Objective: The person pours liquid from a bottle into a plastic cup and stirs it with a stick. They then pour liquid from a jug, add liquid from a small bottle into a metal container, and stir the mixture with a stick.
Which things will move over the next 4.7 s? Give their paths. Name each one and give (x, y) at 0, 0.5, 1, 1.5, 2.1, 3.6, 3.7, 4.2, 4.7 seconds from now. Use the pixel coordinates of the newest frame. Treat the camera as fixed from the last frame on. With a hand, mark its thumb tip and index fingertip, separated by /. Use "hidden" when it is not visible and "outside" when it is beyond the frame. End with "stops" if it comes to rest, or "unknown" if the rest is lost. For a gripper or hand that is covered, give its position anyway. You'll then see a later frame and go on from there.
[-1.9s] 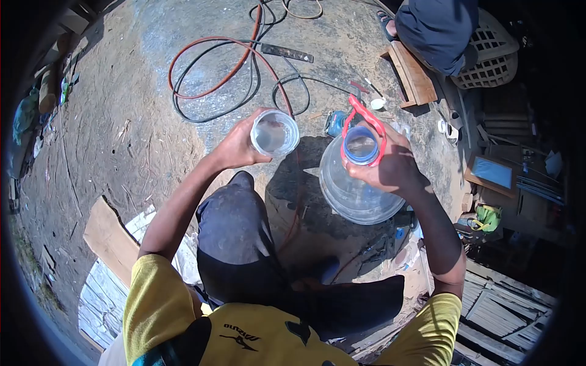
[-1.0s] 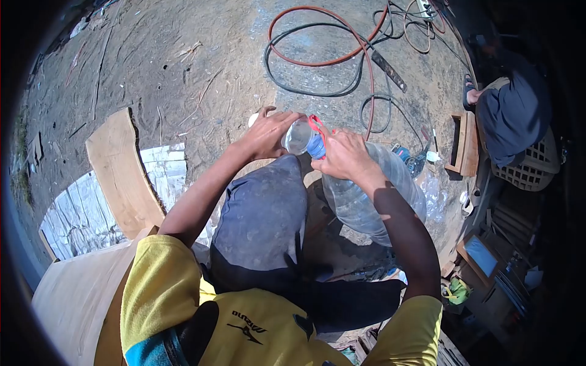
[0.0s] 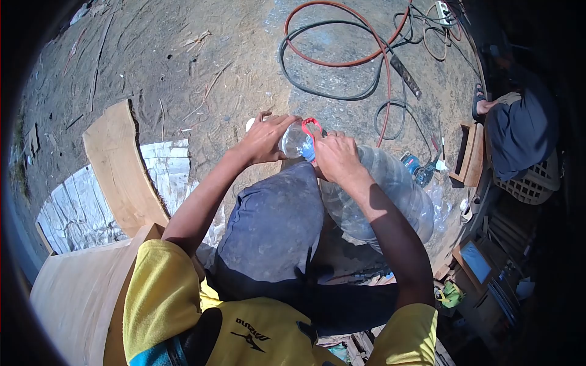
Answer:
clear plastic cup: (292, 141) (293, 139) (292, 139) (292, 139) (291, 137) (292, 138) (291, 138) (292, 137) (304, 140)
left hand: (287, 157)/(297, 119) (290, 158)/(297, 119) (288, 156)/(297, 117) (286, 154)/(296, 117) (287, 154)/(296, 116) (287, 152)/(295, 117) (287, 152)/(295, 116) (288, 153)/(298, 118) (304, 161)/(318, 122)
right hand: (313, 160)/(322, 137) (314, 158)/(323, 135) (312, 162)/(322, 137) (315, 152)/(320, 136) (319, 150)/(321, 137) (314, 152)/(320, 135) (312, 153)/(320, 135) (312, 155)/(319, 135) (330, 171)/(339, 144)

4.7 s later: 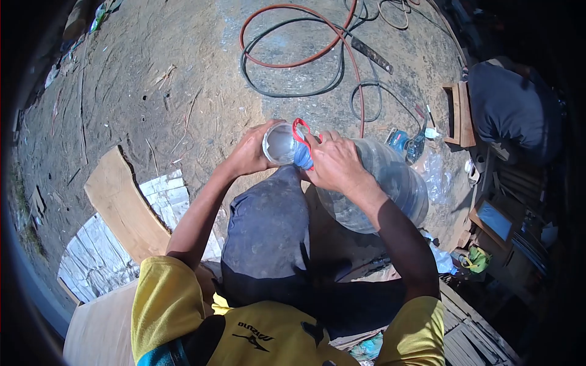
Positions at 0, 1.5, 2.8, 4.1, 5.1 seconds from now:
clear plastic cup: (280, 144) (438, 220) (421, 221) stops
large clear jug with red handle: (369, 185) (488, 234) (460, 224) stops
blue jug cap: hidden (435, 275) (430, 266) hidden (493, 244)
wooden stirring stick: hidden (415, 268) (415, 268) (415, 268) (447, 259)
left hand: (285, 164)/(288, 124) (429, 234)/(444, 210) (414, 230)/(427, 217) (410, 233)/(423, 218) (412, 233)/(421, 213)
right hand: (312, 167)/(314, 139) (519, 254)/(521, 257) (417, 261)/(424, 257) (499, 250)/(497, 255) (446, 274)/(448, 270)

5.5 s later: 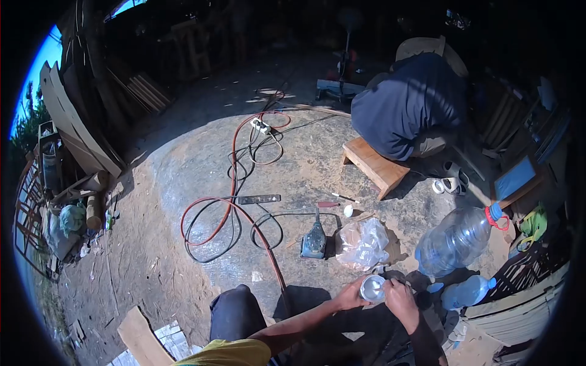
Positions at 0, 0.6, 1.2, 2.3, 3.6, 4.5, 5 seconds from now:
wooden stirring stick: (380, 289) (378, 287) (379, 285) (380, 288) (435, 331) stops
spray gun's metal container: (420, 301) (420, 301) (420, 301) (420, 301) (420, 301) (388, 328) (365, 322)
round metal lid: (424, 299) (424, 299) (424, 299) (424, 299) (424, 299) (393, 325) (400, 312)
left hand: (370, 302)/(373, 275) (371, 303)/(375, 277) (371, 303)/(375, 278) (372, 303)/(375, 278) (362, 340)/(373, 332) (392, 340)/(396, 310) (370, 335)/(376, 305)
right hand: (387, 290)/(387, 287) (386, 291)/(385, 286) (387, 287)/(385, 282) (387, 293)/(386, 288) (438, 347)/(441, 349) (399, 345)/(419, 322) (393, 325)/(411, 292)

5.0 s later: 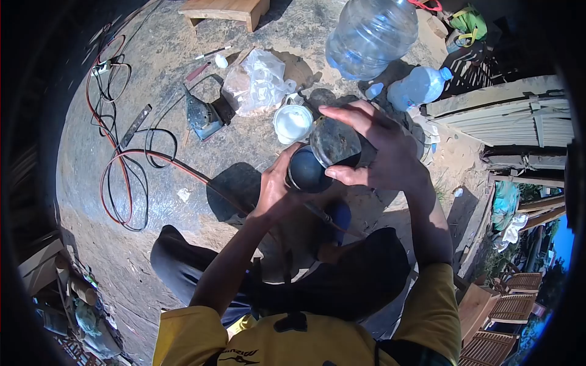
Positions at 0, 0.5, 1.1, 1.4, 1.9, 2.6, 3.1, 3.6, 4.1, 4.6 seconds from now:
wooden stirring stick: (402, 141) (402, 141) (402, 141) (398, 135) (410, 146) (374, 138) (403, 137) (415, 142) (417, 130) (449, 130)
spray gun's metal container: (308, 170) (301, 172) (323, 169) (336, 159) (354, 148) (348, 149) (359, 144) (365, 137) (369, 134) (370, 132)
round metal lid: (335, 143) (331, 141) (377, 127) stops
left hand: (319, 186)/(302, 145) (313, 189)/(284, 137) (339, 186)/(320, 139) (348, 174)/(332, 134) (360, 167)/(348, 129) (353, 167)/(341, 132) (363, 160)/(354, 127) (370, 154)/(364, 125) (372, 150)/(366, 125) (374, 149)/(366, 124)
right hand: (333, 170)/(328, 110) (334, 165)/(338, 119) (375, 132)/(388, 119) (404, 150)/(409, 148) (439, 159)/(439, 152) (381, 149)/(381, 147) (400, 153)/(399, 149) (423, 164)/(423, 160) (415, 154)/(416, 151) (379, 139)/(389, 118)

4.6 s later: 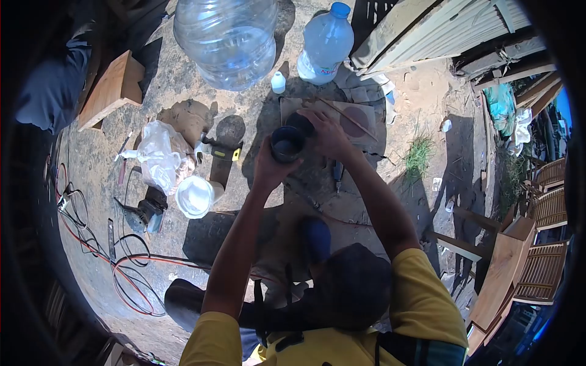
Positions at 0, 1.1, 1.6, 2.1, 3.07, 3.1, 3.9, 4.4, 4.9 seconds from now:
clear plastic cup: (197, 197) (197, 197) (196, 197) (192, 187) (229, 101) stops
round metal lid: (300, 124) (324, 122) (322, 124) (324, 122) hidden hidden (326, 120) stops
small white bottle: (278, 82) (278, 82) (278, 82) (278, 82) (278, 81) (278, 81) (363, 101) (388, 139) (373, 132)
left hand: (301, 160)/(279, 136) (295, 188)/(263, 155) (212, 212)/(176, 182) (208, 200)/(177, 167) (241, 111)/(218, 78) (242, 111)/(218, 78) (295, 103)/(292, 92) (286, 92)/(283, 92) (288, 93)/(282, 95)
right hand: (305, 141)/(302, 111) (326, 128)/(333, 108) (323, 115)/(326, 102) (333, 121)/(337, 105) (274, 89)/(285, 74) (273, 89)/(284, 75) (358, 109)/(367, 94) (383, 142)/(392, 129) (366, 132)/(376, 119)

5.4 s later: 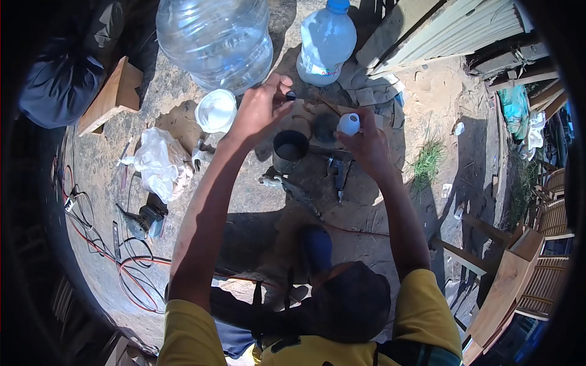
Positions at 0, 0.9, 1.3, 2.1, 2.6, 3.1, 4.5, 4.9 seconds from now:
small white bottle: (348, 125) (314, 134) (314, 133) (311, 131) (318, 132) (324, 136) (313, 133) (313, 133)
small black bottle cap: (290, 95) (284, 146) (284, 147) (282, 146) (277, 147) hidden (284, 148) (285, 148)
left hand: (291, 106)/(293, 93) (286, 157)/(275, 129) (287, 156)/(276, 128) (285, 156)/(274, 129) (281, 158)/(274, 131) (275, 154)/(286, 136) (288, 160)/(274, 132) (286, 159)/(274, 132)
right hand: (341, 134)/(353, 115) (323, 144)/(305, 122) (324, 142)/(303, 122) (323, 140)/(302, 122) (323, 144)/(311, 120) (329, 148)/(324, 124) (323, 141)/(304, 124) (323, 142)/(305, 123)

